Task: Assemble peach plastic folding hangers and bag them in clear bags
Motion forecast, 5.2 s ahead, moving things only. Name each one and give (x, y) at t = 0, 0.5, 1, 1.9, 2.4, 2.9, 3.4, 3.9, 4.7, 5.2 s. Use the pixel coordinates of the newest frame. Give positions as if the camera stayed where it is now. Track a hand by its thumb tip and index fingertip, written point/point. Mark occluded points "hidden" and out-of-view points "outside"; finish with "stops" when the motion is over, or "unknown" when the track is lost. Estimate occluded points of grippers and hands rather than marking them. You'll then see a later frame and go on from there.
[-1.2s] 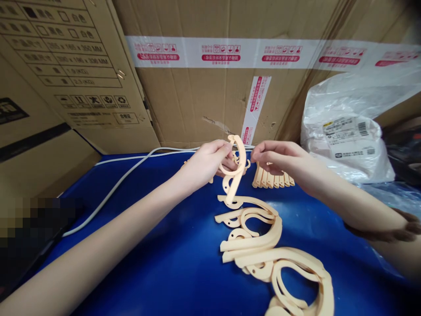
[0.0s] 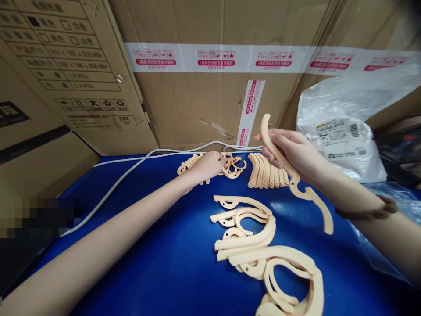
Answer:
peach folding hanger: (294, 176) (239, 142) (253, 159) (291, 142) (282, 172) (276, 170) hidden hidden hidden hidden
peach folding hanger: (249, 218) (249, 218) (249, 218) (249, 218) (249, 218) (249, 218) (249, 218) (247, 219) (289, 188) (315, 179)
peach hanger end piece: hidden hidden hidden (187, 154) (180, 167) (180, 175) hidden hidden hidden hidden
peach hanger end piece: hidden hidden hidden hidden hidden hidden hidden hidden (216, 181) (188, 157)
left hand: (226, 159)/(224, 167) (237, 155)/(240, 157) (247, 177)/(250, 176) (194, 143)/(194, 154) (193, 169)/(179, 170) (191, 163)/(177, 166) (224, 203)/(227, 195) (220, 208)/(223, 202) (226, 147)/(223, 163) (192, 144)/(186, 157)
right hand: (266, 133)/(258, 140) (273, 134)/(274, 132) (258, 151)/(255, 154) (279, 128)/(273, 134) (280, 172)/(274, 173) (276, 179)/(271, 177) (275, 182)/(269, 180) (260, 196)/(252, 194) (251, 157)/(254, 158) (256, 155)/(260, 167)

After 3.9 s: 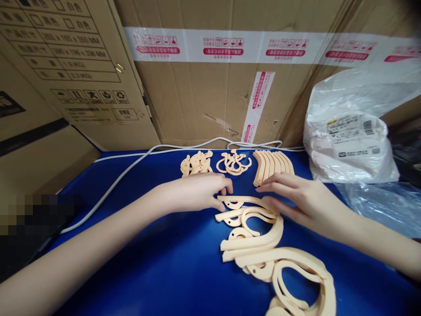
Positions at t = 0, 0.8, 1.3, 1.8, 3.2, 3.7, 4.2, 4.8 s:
peach folding hanger: (255, 219) (306, 189) (338, 180) (326, 181) (230, 184) (226, 177) (226, 185) (265, 163)
peach hanger end piece: hidden (223, 179) (192, 153) (194, 160) hidden hidden hidden hidden
peach hanger arm: hidden hidden hidden hidden (304, 179) (288, 165) (289, 167) hidden
left hand: (225, 207)/(228, 201) (234, 143)/(230, 161) (196, 140)/(191, 153) (205, 150)/(199, 154) (239, 202)/(244, 188) (253, 180)/(247, 177) (244, 153)/(236, 171) (248, 153)/(245, 169)
right hand: (268, 196)/(259, 193) (261, 154)/(263, 156) (267, 152)/(269, 165) (294, 132)/(286, 132) (275, 160)/(275, 171) (279, 154)/(278, 160) (280, 152)/(278, 153) (269, 157)/(269, 165)

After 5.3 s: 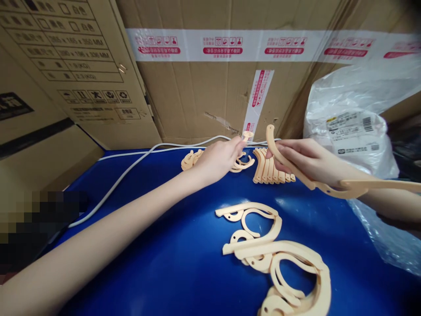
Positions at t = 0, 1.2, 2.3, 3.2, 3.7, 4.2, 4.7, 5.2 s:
peach folding hanger: (316, 183) (261, 160) (287, 166) hidden hidden hidden hidden hidden
peach folding hanger: (254, 223) (254, 223) (254, 223) (279, 180) (312, 177) (270, 158) (243, 145) (255, 156)
peach hanger end piece: hidden hidden hidden (238, 174) (224, 159) (189, 163) hidden hidden
left hand: (243, 146)/(241, 156) (240, 153)/(239, 170) (229, 232)/(228, 211) (244, 148)/(246, 158) (222, 140)/(220, 151) (204, 147)/(199, 146) (248, 164)/(249, 160) (269, 178)/(273, 179)
right hand: (271, 149)/(271, 164) (262, 160)/(260, 172) (294, 168)/(283, 168) (261, 156)/(259, 156) (264, 146)/(272, 159) unknown

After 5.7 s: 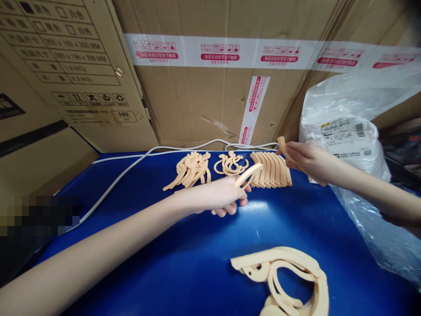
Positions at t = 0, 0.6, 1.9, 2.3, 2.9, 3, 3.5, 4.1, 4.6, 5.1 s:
peach folding hanger: (245, 177) (247, 183) (253, 166) (249, 174) (246, 162) (248, 161) (261, 162) (318, 185) (280, 151) (245, 174)
peach hanger arm: (289, 154) (286, 168) hidden hidden hidden hidden hidden hidden hidden hidden
peach hanger hook: hidden hidden hidden hidden hidden hidden (215, 178) (231, 157) hidden hidden
left hand: (247, 200)/(249, 191) (264, 196)/(251, 198) (242, 164)/(223, 183) (234, 148)/(224, 167) (232, 154)/(215, 174) (233, 154)/(214, 174) (232, 154)/(211, 173) (228, 151)/(231, 163) (247, 151)/(247, 168) (239, 169)/(247, 181)
right hand: (282, 150)/(280, 158) (283, 158)/(283, 156) (272, 165)/(262, 165) (258, 173)/(259, 183) (259, 163)/(261, 161) (259, 163)/(260, 162) (264, 164)/(261, 164) (278, 141)/(270, 146) (301, 131)/(320, 120) (266, 174)/(258, 176)

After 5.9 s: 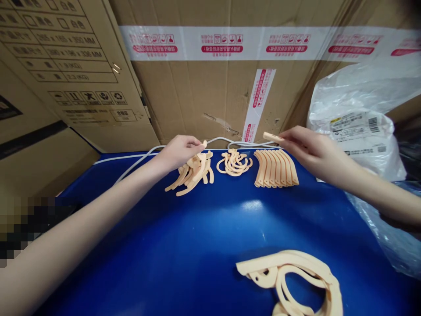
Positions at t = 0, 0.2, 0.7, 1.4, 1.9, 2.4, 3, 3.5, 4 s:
peach folding hanger: (280, 140) (280, 160) hidden hidden hidden hidden hidden hidden hidden
peach folding hanger: (298, 276) (298, 276) (298, 276) (286, 244) (319, 221) (357, 196) (244, 141) (242, 158) (240, 160)
peach hanger end piece: hidden hidden hidden hidden (238, 206) (196, 158) hidden hidden hidden
left hand: (205, 148)/(205, 152) (203, 152)/(199, 151) (257, 283)/(248, 240) (252, 190)/(258, 195) (253, 169)/(245, 185) (203, 143)/(198, 151) (250, 156)/(252, 157) (252, 174)/(261, 167) (250, 172)/(253, 163)
right hand: (280, 144)/(277, 147) (277, 160)/(272, 158) (273, 169)/(262, 170) (258, 211)/(254, 207) (276, 188)/(282, 204) (287, 152)/(276, 157) (285, 144)/(292, 139) (272, 162)/(264, 152) unknown

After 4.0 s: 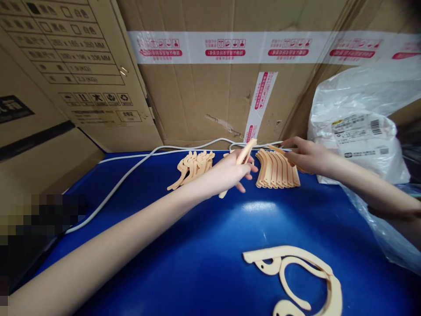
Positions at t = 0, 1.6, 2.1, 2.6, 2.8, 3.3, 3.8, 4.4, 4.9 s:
peach folding hanger: (241, 160) (268, 150) (324, 194) (334, 185) (306, 180) (257, 154) (304, 141) (287, 166) hidden
peach hanger hook: hidden (231, 166) (251, 166) (231, 160) (239, 162) hidden hidden hidden hidden
peach hanger end piece: hidden hidden hidden hidden hidden hidden (221, 156) (188, 166) hidden
left hand: (251, 172)/(254, 163) (252, 141)/(228, 157) (257, 149)/(244, 168) (225, 157)/(223, 165) (240, 148)/(235, 156) (259, 149)/(259, 165) (223, 138)/(226, 157) (198, 159)/(186, 155) (272, 285)/(262, 249)

